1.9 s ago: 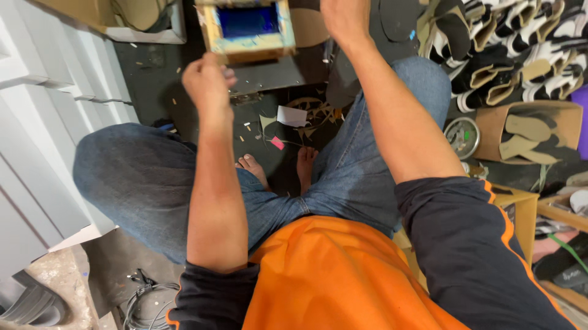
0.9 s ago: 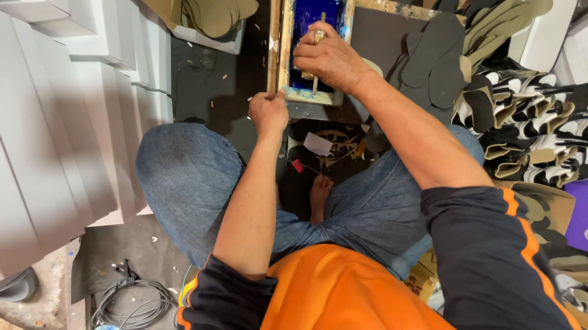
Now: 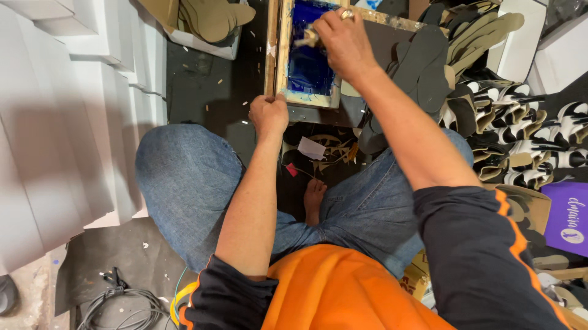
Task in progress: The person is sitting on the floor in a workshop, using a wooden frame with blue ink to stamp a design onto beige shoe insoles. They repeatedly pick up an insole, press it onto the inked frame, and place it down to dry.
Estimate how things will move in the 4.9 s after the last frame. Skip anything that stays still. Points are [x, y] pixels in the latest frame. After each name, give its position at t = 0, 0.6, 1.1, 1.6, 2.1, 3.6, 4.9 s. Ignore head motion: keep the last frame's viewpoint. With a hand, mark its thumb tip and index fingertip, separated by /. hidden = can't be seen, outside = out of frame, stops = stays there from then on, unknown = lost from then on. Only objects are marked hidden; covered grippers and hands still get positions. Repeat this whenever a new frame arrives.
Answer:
wooden screen printing frame with blue ink: [311, 50] [318, 41] [319, 37] [318, 39] [318, 37] [322, 35] [320, 66]
beige insole with dark underside: [350, 87] [356, 80] [377, 60] [415, 43] hidden hidden hidden
beige insole with dark underside: [419, 59] [419, 59] [419, 59] [419, 59] [419, 59] [419, 59] [346, 78]
left hand: [279, 93]/[281, 105] [285, 81]/[277, 91] [283, 78]/[277, 89] [281, 80]/[275, 90] [280, 81]/[274, 92] [283, 78]/[279, 89] [287, 70]/[282, 77]
right hand: [330, 34]/[313, 23] [357, 80]/[361, 52] [400, 68]/[403, 66] [432, 64]/[430, 61] [507, 21]/[496, 20] [422, 65]/[415, 63] [352, 76]/[352, 81]

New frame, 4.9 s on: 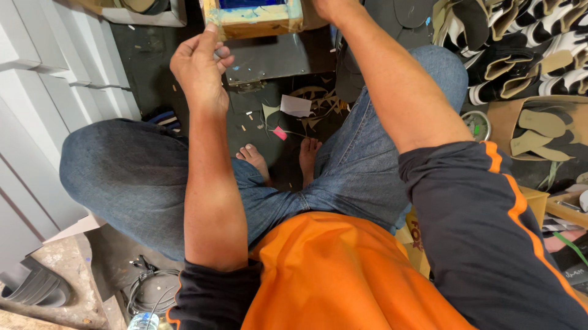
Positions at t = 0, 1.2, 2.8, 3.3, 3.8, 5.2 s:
wooden screen printing frame with blue ink: [251, 11] [254, 9] [251, 17] [246, 3] outside outside
small wooden squeegee: hidden hidden [226, 10] outside outside outside
left hand: [210, 27]/[213, 37] [228, 49]/[232, 61] [231, 55]/[235, 73] [227, 50]/[226, 63] [221, 33]/[223, 49] [227, 48]/[228, 58]

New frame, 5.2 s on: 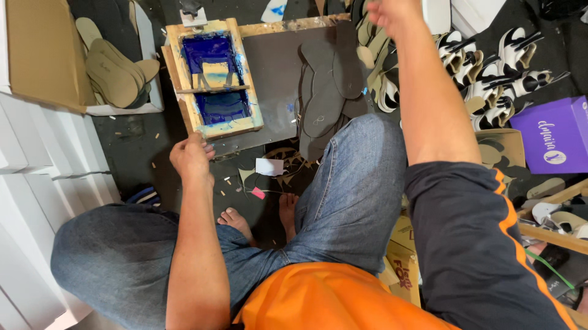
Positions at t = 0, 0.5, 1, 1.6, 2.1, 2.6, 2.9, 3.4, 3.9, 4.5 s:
small wooden squeegee: [214, 80] [214, 80] [214, 80] [214, 80] [214, 80] [214, 80] [209, 83] [217, 102] [212, 98] [232, 98]
beige insole with dark underside: [347, 60] [348, 54] [342, 34] [271, 92] [271, 93] [269, 103] stops
left hand: [197, 131]/[199, 138] [199, 131]/[201, 139] [191, 123]/[195, 132] [186, 115]/[190, 122] [185, 115]/[189, 123] [191, 120]/[190, 126] [201, 133]/[205, 140] [202, 134]/[205, 142] stops

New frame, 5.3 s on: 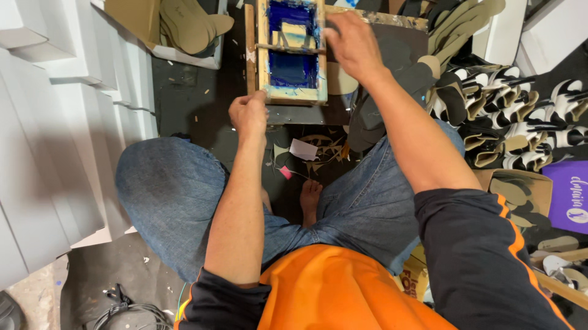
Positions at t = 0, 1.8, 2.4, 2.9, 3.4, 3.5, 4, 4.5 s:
wooden screen printing frame with blue ink: [291, 48] [297, 43] [294, 42] [293, 40] [302, 47] [302, 52] [302, 61] [301, 60]
beige insole with dark underside: [390, 103] [390, 103] [385, 98] [400, 86] [391, 51] [362, 64] [344, 71] [344, 72]
left hand: [263, 91]/[257, 101] [262, 87]/[260, 95] [260, 88]/[257, 94] [263, 86]/[258, 93] [266, 73]/[264, 82] stops
right hand: [323, 36]/[326, 19] [491, 12]/[487, 8] [392, 105]/[393, 84] [372, 110]/[382, 111] [451, 55]/[440, 45] [408, 74]/[391, 62] [371, 74]/[359, 69] [368, 74]/[355, 68]

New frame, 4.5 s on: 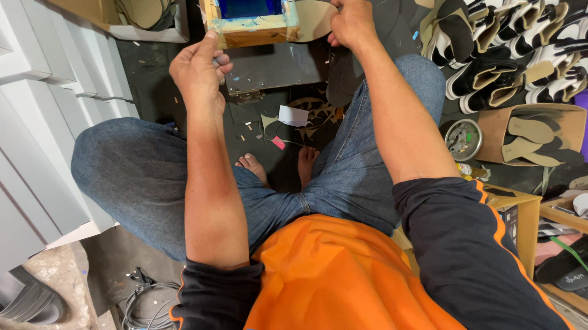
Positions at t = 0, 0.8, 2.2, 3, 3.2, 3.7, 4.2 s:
wooden screen printing frame with blue ink: [250, 13] [251, 11] [245, 7] outside outside outside outside
small wooden squeegee: hidden hidden [261, 26] outside stops
beige insole with dark underside: [314, 20] [303, 29] [303, 29] [303, 29] [307, 25] [312, 29] [308, 30]
left hand: [211, 31]/[214, 42] [226, 59]/[228, 67] [232, 64]/[233, 78] [220, 53]/[218, 67] [218, 47]/[217, 63] [219, 45]/[220, 59] [220, 43]/[219, 57]

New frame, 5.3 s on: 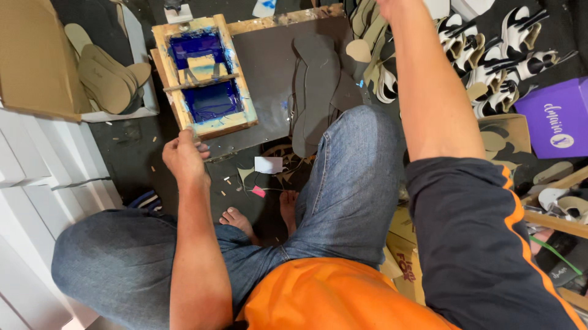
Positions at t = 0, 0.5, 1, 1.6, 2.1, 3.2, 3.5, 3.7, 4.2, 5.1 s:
wooden screen printing frame with blue ink: [205, 78] [207, 79] [206, 78] [207, 86] [213, 103] [212, 95] [212, 95] [212, 95] [213, 94] [210, 87]
small wooden squeegee: [202, 74] [202, 74] [202, 74] [202, 74] [202, 74] [202, 74] [202, 74] [202, 74] [202, 74] [209, 109]
beige insole with dark underside: [318, 81] [320, 81] [286, 49] [265, 83] hidden [263, 103] [264, 103] [264, 102] [264, 91] [264, 91]
left hand: [186, 130]/[187, 136] [190, 131]/[192, 139] [185, 126]/[189, 135] [181, 121]/[185, 127] [182, 122]/[189, 126] [182, 123]/[187, 127] [182, 123]/[187, 127] [184, 123]/[188, 127] [191, 127]/[196, 139] [202, 138]/[203, 147]

